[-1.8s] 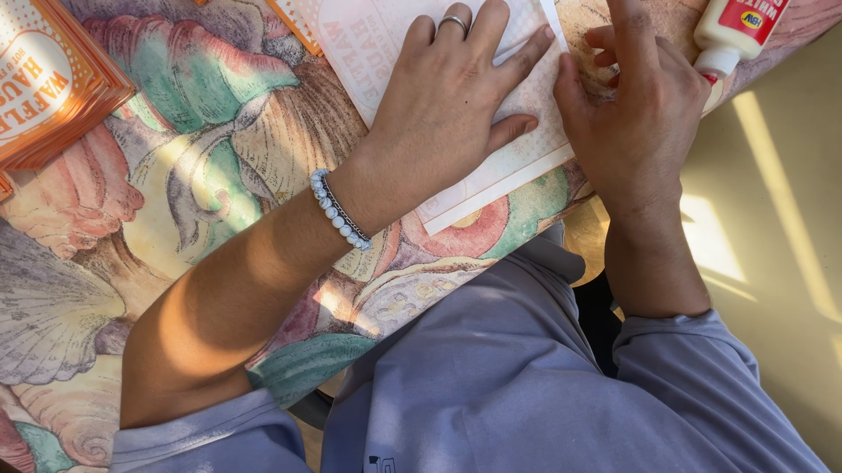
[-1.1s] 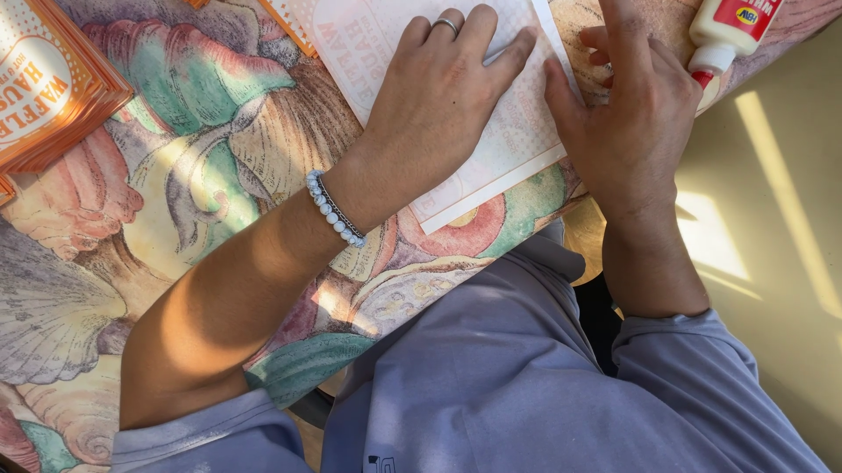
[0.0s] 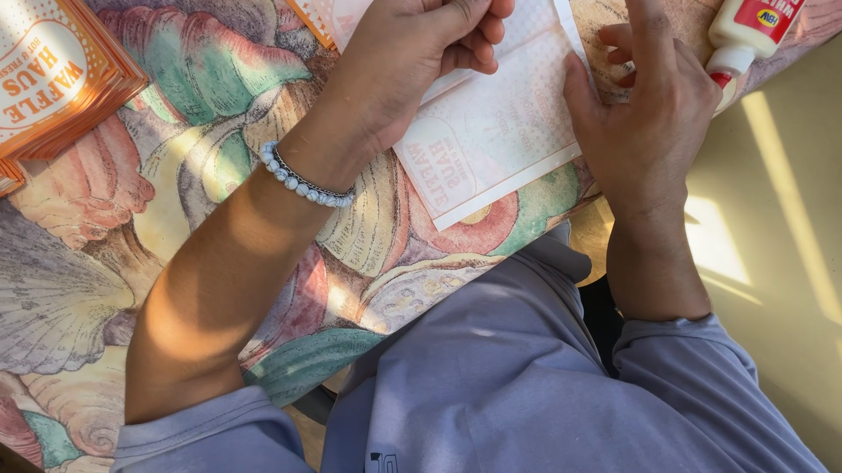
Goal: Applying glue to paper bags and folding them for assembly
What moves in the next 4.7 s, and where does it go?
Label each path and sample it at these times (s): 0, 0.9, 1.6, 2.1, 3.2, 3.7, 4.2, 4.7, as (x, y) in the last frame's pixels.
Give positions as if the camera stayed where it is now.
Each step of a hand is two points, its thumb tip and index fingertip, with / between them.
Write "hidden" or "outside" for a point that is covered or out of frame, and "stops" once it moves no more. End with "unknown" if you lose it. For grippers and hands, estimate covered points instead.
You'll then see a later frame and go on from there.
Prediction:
orange and white paper bag: (467, 99) (455, 90) (454, 91) (461, 137) (450, 237) (512, 157) (477, 203) (478, 239)
left hand: outside/(504, 17) (522, 74)/(523, 53) (518, 70)/(514, 61) (411, 82)/outside (433, 179)/(430, 113) (455, 159)/(459, 143) (444, 172)/(443, 142) (415, 185)/(427, 160)
right hand: (581, 59)/outside (585, 58)/outside (574, 54)/(620, 8) unknown

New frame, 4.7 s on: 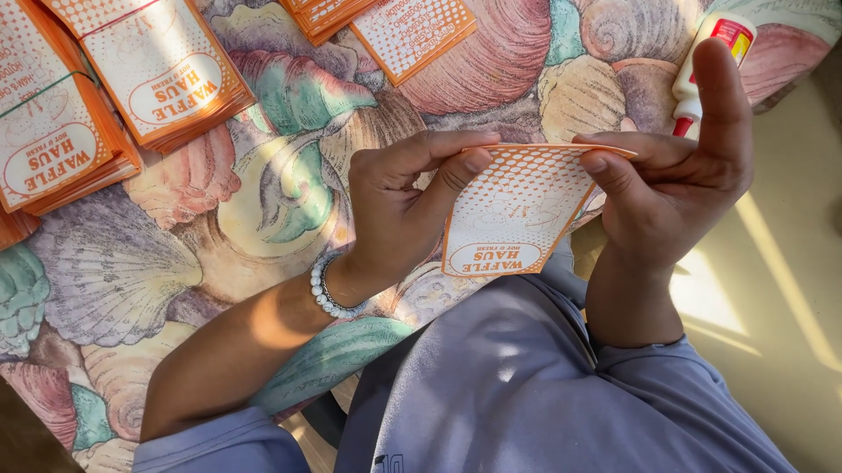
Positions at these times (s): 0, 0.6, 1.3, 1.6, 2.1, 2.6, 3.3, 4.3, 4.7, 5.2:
orange and white paper bag: (516, 210) (494, 200) (489, 176) (508, 156) (509, 145) (508, 141) (525, 147) (523, 138) (572, 142) outside
left hand: (480, 152)/(489, 136) (469, 130)/(468, 110) (468, 111)/(423, 31) (458, 107)/(459, 106) (443, 100)/(443, 100) (442, 99)/(441, 99) (439, 107)/(438, 90) (453, 217)/(493, 161) (511, 279)/(549, 220) (503, 218)/(524, 177)
right hand: (590, 147)/(717, 65) (505, 141)/(547, 21) (516, 182)/(522, 61) (555, 154)/(590, 53) (589, 110)/(684, 39) (596, 107)/(695, 35) (579, 86)/(623, 25) (611, 154)/(635, 100) (619, 156)/(652, 118) outside

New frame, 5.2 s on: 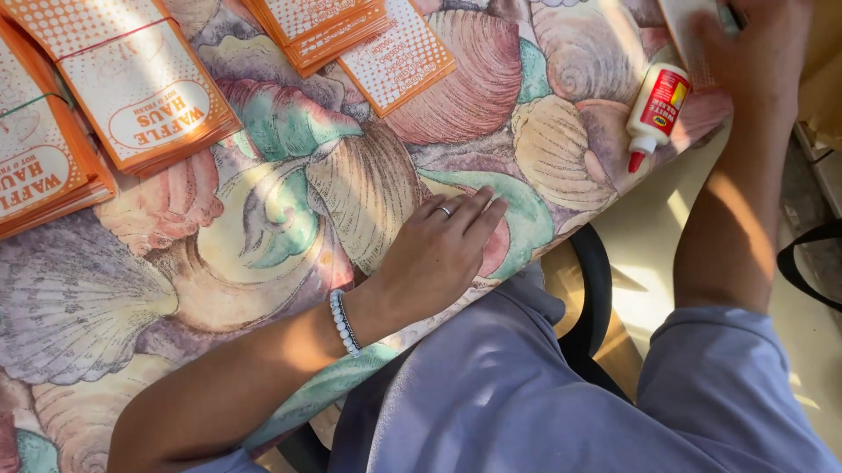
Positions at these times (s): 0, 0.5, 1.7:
orange and white paper bag: (693, 29) (676, 11) (676, 40)
left hand: (484, 241)/(501, 202) (482, 239)/(499, 198) (398, 115)/(379, 81)
right hand: (711, 13)/(727, 11) (653, 41)/(680, 6) (423, 85)/(411, 49)

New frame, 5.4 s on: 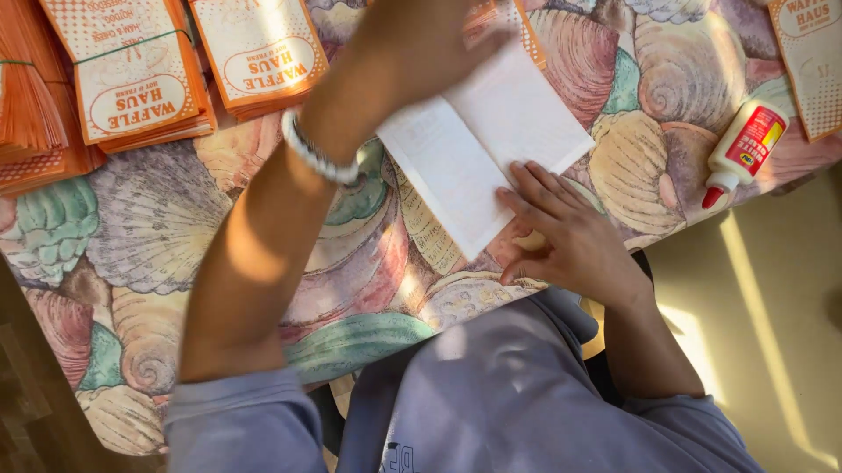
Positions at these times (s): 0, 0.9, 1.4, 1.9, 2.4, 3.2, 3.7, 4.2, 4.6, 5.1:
orange and white paper bag: (484, 145) (549, 160) (549, 162) (549, 162) (549, 161) (552, 160) (551, 159) (551, 159) (552, 158) (541, 170)
white glue bottle with red tip: (746, 147) (746, 140) (635, 234) (618, 246) (635, 235) (592, 252) (614, 238) (658, 220) (681, 211) (745, 222)
left hand: (514, 67)/(535, 37) (551, 193)/(587, 153) (501, 233)/(573, 186) (505, 239)/(578, 180) (503, 238)/(576, 181) (503, 239)/(575, 178) (504, 237)/(577, 179) (500, 236)/(575, 179) (504, 237)/(579, 177) (550, 256)/(584, 192)
right hand: (500, 277)/(500, 190) (711, 143)/(732, 125) (596, 232)/(655, 196) (571, 245)/(627, 229) (598, 227)/(652, 227) (561, 246)/(607, 238) (590, 228)/(618, 224) (639, 212)/(681, 219) (657, 201)/(701, 214) (742, 209)/(787, 225)

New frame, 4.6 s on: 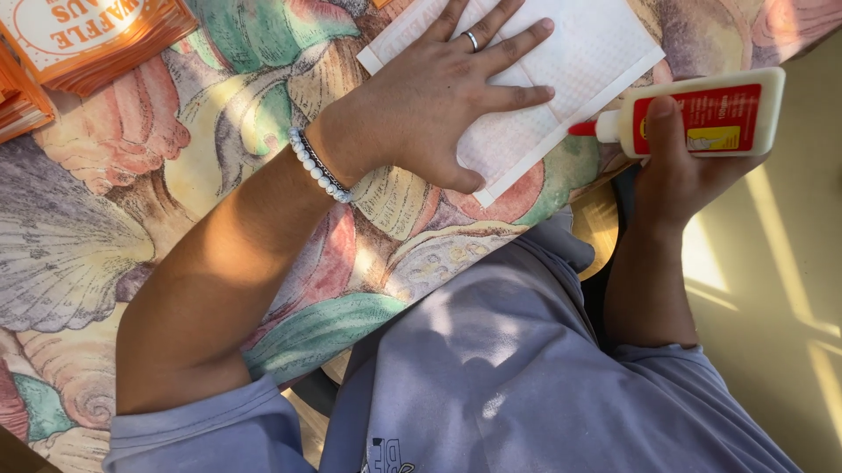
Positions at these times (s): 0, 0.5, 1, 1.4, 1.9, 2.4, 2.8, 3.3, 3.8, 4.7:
orange and white paper bag: (516, 72) (502, 93) (530, 53) (531, 58) (528, 61) (526, 62) (526, 62) (529, 61) (527, 61) (522, 61)
white glue bottle with red tip: (689, 118) (765, 114) (761, 108) (627, 168) (609, 164) (643, 141) (632, 144) (675, 121) (722, 110) (748, 105)
left hand: (472, 186)/(553, 93) (528, 201)/(561, 113) (570, 124)/(587, 40) (524, 136)/(544, 71) (497, 162)/(530, 89) (490, 162)/(530, 89) stops
right hand: (654, 104)/(712, 111) (761, 94)/(817, 103) (751, 88)/(782, 84) (596, 152)/(625, 137) (572, 142)/(625, 116) (605, 124)/(699, 111) (601, 125)/(674, 123) (648, 100)/(710, 104) (696, 89)/(768, 100) (733, 87)/(771, 100)

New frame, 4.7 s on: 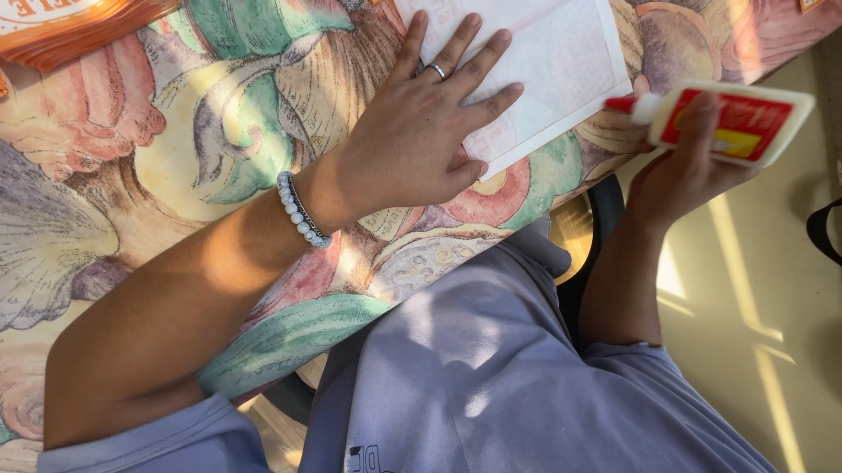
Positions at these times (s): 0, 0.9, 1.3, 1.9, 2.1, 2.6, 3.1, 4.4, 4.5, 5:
orange and white paper bag: (516, 66) (526, 71) (560, 72) (560, 181) (550, 168) (616, 140) (598, 148) (601, 151) (601, 152) (619, 151)
white glue bottle with red tip: (721, 122) (771, 95) (773, 50) (820, 67) stops
left hand: (481, 164)/(522, 88) (481, 167)/(514, 94) (494, 181)/(502, 181) (596, 95)/(569, 128) (579, 118)/(561, 128) (600, 101)/(616, 70) (596, 76)/(610, 58) (601, 77)/(613, 64) stops
right hand: (708, 104)/(740, 119) (776, 70)/(735, 88) (768, 20)/outside (589, 107)/(694, 54) (571, 112)/(666, 57) (643, 112)/(796, 17) (664, 105)/(817, 44) (682, 101)/outside (682, 102)/outside (697, 122)/outside

